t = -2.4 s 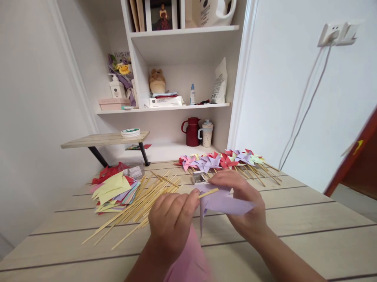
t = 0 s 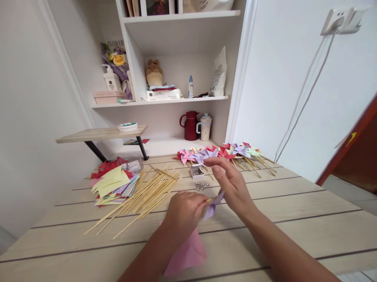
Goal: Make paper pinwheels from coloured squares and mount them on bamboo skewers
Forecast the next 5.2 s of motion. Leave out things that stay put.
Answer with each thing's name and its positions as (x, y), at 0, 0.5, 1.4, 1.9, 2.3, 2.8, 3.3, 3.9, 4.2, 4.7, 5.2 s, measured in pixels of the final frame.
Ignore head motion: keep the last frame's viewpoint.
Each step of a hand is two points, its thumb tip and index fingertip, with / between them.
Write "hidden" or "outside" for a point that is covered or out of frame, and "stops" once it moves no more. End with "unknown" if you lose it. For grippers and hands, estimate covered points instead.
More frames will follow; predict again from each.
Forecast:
purple paper pinwheel on bamboo skewer: (214, 203) (212, 192) (181, 170) (174, 169) (170, 167) (176, 164) (196, 150) (220, 140) (246, 145) (246, 149) (243, 149)
left hand: (205, 200)/(210, 206) (202, 196)/(208, 202) (187, 180)/(185, 178) (178, 175)/(179, 175) (178, 175)/(175, 173) (179, 178)/(177, 172) (181, 184)/(185, 180) (185, 190)/(190, 191) (190, 197)/(194, 203) stops
right hand: (214, 165)/(205, 163) (239, 156)/(223, 155) (207, 165)/(206, 172) (182, 191)/(184, 186) (174, 207)/(177, 194) (178, 195)/(185, 198) (190, 176)/(196, 182) (219, 169)/(223, 177) (243, 165)/(243, 175) (263, 166)/(262, 175) (259, 162)/(257, 171)

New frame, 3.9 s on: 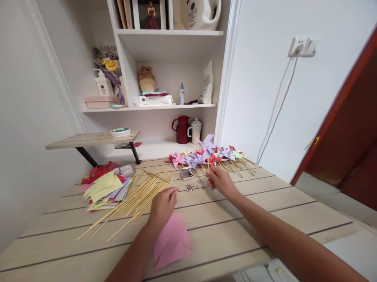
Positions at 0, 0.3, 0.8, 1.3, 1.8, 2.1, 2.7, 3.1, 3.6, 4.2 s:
purple paper pinwheel on bamboo skewer: (207, 146) (229, 150) (230, 153) (228, 153) (252, 147) (252, 152) (247, 152) (246, 154) stops
left hand: (176, 192)/(181, 193) (181, 198)/(184, 204) (181, 199)/(184, 205) (181, 198)/(184, 204) (181, 197)/(184, 203) (181, 198)/(184, 204) (182, 198)/(184, 204) (182, 198)/(184, 204) (182, 197)/(184, 205) (171, 187)/(175, 191)
right hand: (207, 172)/(210, 179) (228, 168)/(227, 177) (245, 168)/(243, 176) (240, 165)/(239, 172) (262, 162)/(257, 168) (263, 164)/(259, 169) (256, 166)/(253, 170) (258, 164)/(256, 169) (267, 160)/(264, 161) (187, 172)/(184, 175)

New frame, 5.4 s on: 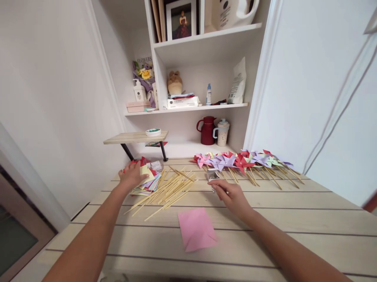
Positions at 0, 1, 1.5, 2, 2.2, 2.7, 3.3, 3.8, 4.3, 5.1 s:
yellow paper square with diagonal cuts: (142, 172) (158, 148) (210, 177) (216, 182) (217, 181) (216, 185) (199, 174) (202, 175) (202, 176) (205, 174)
left hand: (146, 174)/(141, 163) (151, 150)/(152, 149) (203, 174)/(201, 173) (212, 186)/(214, 191) (210, 183)/(214, 188) (215, 186)/(217, 184) (196, 175)/(196, 173) (200, 175)/(200, 172) (203, 177)/(203, 175) (206, 178)/(204, 171)
right hand: (214, 186)/(208, 187) (214, 179)/(211, 170) (219, 171)/(215, 167) (221, 173)/(219, 171) (221, 173)/(219, 170) (219, 175)/(218, 171) (215, 184)/(210, 175) (212, 184)/(212, 184) (212, 184)/(214, 187) (214, 180)/(218, 186)

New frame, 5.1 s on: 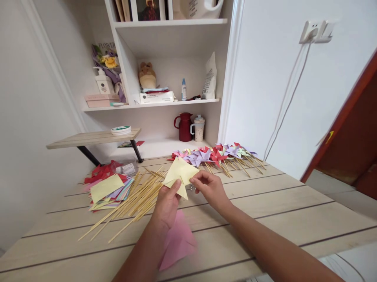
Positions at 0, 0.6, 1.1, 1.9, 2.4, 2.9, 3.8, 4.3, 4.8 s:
yellow paper square with diagonal cuts: (180, 175) (175, 177) (178, 178) (161, 174) (156, 175) (157, 176) (172, 185) (185, 184) (185, 181)
left hand: (181, 179)/(180, 171) (180, 179)/(177, 175) (179, 179)/(174, 177) (164, 175)/(161, 174) (161, 178)/(156, 179) (161, 179)/(156, 178) (177, 180)/(178, 180) (181, 184)/(184, 181) (184, 184)/(185, 181)
right hand: (190, 179)/(195, 185) (193, 176)/(192, 175) (195, 174)/(194, 164) (196, 175)/(193, 167) (202, 170)/(200, 162) (203, 169)/(200, 161) (189, 182)/(186, 166) (189, 181)/(186, 176) (192, 181)/(190, 182)

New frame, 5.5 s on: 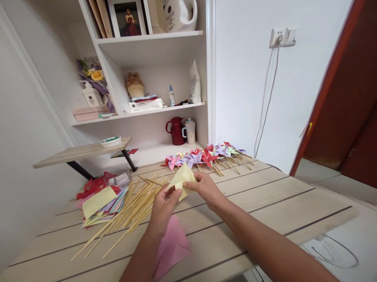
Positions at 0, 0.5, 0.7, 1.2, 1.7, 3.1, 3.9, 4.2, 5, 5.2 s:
yellow paper square with diagonal cuts: (182, 180) (178, 184) (170, 183) (166, 182) (171, 179) (175, 187) (185, 182) (185, 181) (180, 189) (176, 190)
left hand: (183, 189)/(181, 184) (178, 188)/(176, 189) (171, 185)/(171, 186) (167, 185)/(168, 185) (171, 186)/(171, 186) (171, 188)/(173, 189) (165, 183)/(159, 175) (172, 184)/(175, 183) (179, 188)/(177, 191) (174, 187)/(173, 187)
right hand: (182, 185)/(182, 182) (180, 185)/(180, 183) (182, 181)/(181, 168) (178, 196)/(172, 195) (177, 188)/(181, 193) (182, 184)/(182, 164) (183, 181)/(184, 181) (184, 181)/(186, 181) (180, 187)/(181, 184) (183, 181)/(183, 174)

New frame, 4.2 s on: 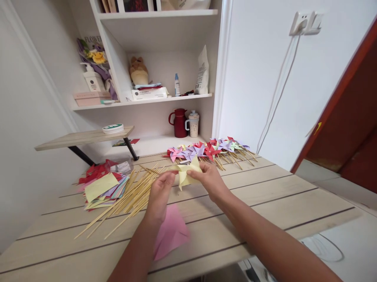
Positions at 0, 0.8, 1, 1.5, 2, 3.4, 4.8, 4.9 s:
yellow paper square with diagonal cuts: (187, 172) (181, 180) (177, 180) (169, 175) (172, 175) (173, 174) (186, 171) (185, 171)
left hand: (174, 174)/(177, 173) (181, 178)/(178, 181) (176, 177)/(175, 177) (166, 174)/(164, 174) (172, 175)/(171, 174) (172, 175)/(172, 179) (161, 169)/(165, 168) (172, 173)/(175, 172)
right hand: (186, 172)/(187, 172) (182, 177)/(182, 175) (185, 171)/(185, 165) (181, 185)/(170, 178) (181, 180)/(180, 182) (179, 179)/(181, 176) (186, 173)/(184, 169) (185, 174)/(184, 170)

